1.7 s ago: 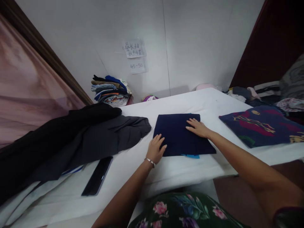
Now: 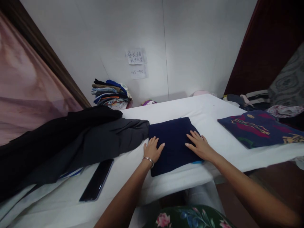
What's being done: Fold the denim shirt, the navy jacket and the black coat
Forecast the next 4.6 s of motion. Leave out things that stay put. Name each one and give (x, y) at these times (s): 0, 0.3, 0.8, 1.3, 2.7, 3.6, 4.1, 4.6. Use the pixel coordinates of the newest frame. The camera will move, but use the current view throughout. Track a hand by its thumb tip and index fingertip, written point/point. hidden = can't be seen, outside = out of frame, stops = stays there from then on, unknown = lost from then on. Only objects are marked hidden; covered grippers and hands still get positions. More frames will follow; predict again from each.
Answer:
left hand: (164, 143)/(159, 138) (164, 130)/(157, 126) (158, 129)/(157, 127) (163, 172)/(160, 156) (158, 171)/(155, 156) (153, 126)/(154, 124) (152, 126)/(151, 128) (153, 128)/(152, 128)
right hand: (185, 143)/(185, 134) (176, 126)/(180, 120) (185, 125)/(185, 123) (193, 163)/(187, 150) (197, 161)/(188, 150) (176, 119)/(176, 117) (176, 119)/(180, 122) (176, 120)/(179, 121)

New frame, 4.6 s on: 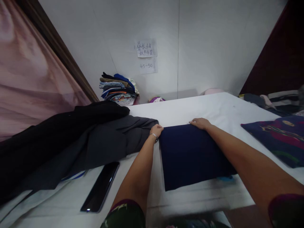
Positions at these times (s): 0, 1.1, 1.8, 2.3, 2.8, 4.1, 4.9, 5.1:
folded navy jacket: (190, 155) (190, 152) (189, 149) (193, 149) (189, 148) stops
left hand: (163, 129)/(162, 128) (162, 129)/(163, 128) (180, 137)/(172, 131) (178, 135)/(172, 129) (208, 179)/(206, 156) (212, 166)/(215, 154) (186, 157)/(174, 143) (186, 157)/(175, 143)
right hand: (190, 121)/(192, 122) (191, 128)/(192, 123) (191, 127)/(192, 124) (221, 145)/(216, 135) (226, 172)/(219, 152) (234, 172)/(221, 157) (205, 150)/(206, 138) (203, 147)/(204, 137)

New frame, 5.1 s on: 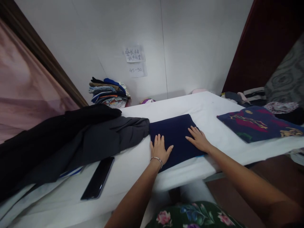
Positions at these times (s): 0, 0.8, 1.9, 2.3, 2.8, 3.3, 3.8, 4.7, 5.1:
folded navy jacket: (175, 139) (179, 140) (194, 139) (193, 138) (194, 139) (192, 138) (194, 133) (226, 95) (220, 102)
left hand: (172, 146)/(163, 136) (156, 133)/(155, 134) (172, 136)/(166, 133) (177, 129)/(173, 124) (169, 131)/(163, 127) (171, 135)/(171, 136) (175, 132)/(172, 128) (211, 96)/(207, 95) (217, 108)/(210, 108)
right hand: (186, 137)/(187, 129) (194, 126)/(192, 130) (206, 123)/(207, 121) (192, 127)/(191, 120) (209, 123)/(209, 121) (210, 123)/(206, 129) (213, 121)/(209, 119) unknown

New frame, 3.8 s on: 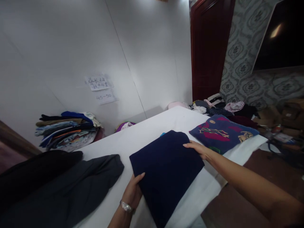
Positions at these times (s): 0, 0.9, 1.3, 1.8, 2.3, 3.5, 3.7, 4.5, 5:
folded navy jacket: (166, 171) (192, 112) (189, 118) (190, 118) (189, 118) (166, 127) stops
left hand: (146, 173)/(144, 165) (180, 115)/(177, 114) (188, 125)/(183, 125) (190, 125)/(185, 125) (190, 126)/(186, 127) (79, 192)/(76, 187) (49, 222)/(42, 217) (5, 210)/outside outside

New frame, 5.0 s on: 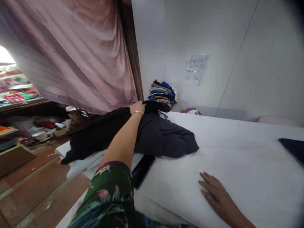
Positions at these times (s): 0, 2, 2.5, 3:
black buttoned coat: (109, 128) (237, 193) (236, 190) (224, 164)
left hand: (145, 104)/(142, 105) (202, 134)/(195, 138) (201, 132)/(201, 130) (187, 121)/(181, 120)
right hand: (203, 193)/(197, 182) outside outside (277, 142)/(287, 138)

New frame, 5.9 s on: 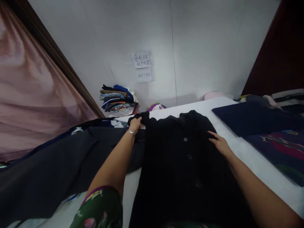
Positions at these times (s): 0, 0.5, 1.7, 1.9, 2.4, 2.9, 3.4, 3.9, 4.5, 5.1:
black buttoned coat: (183, 171) (182, 170) (188, 172) (187, 173) (188, 172) (190, 174) (191, 181) (188, 155) (185, 168) (190, 171)
right hand: (209, 139)/(208, 132) (220, 135)/(218, 131) (215, 140)/(208, 134) (214, 137)/(210, 128) (184, 114)/(183, 109) (197, 123)/(195, 118) (235, 147)/(238, 138) unknown

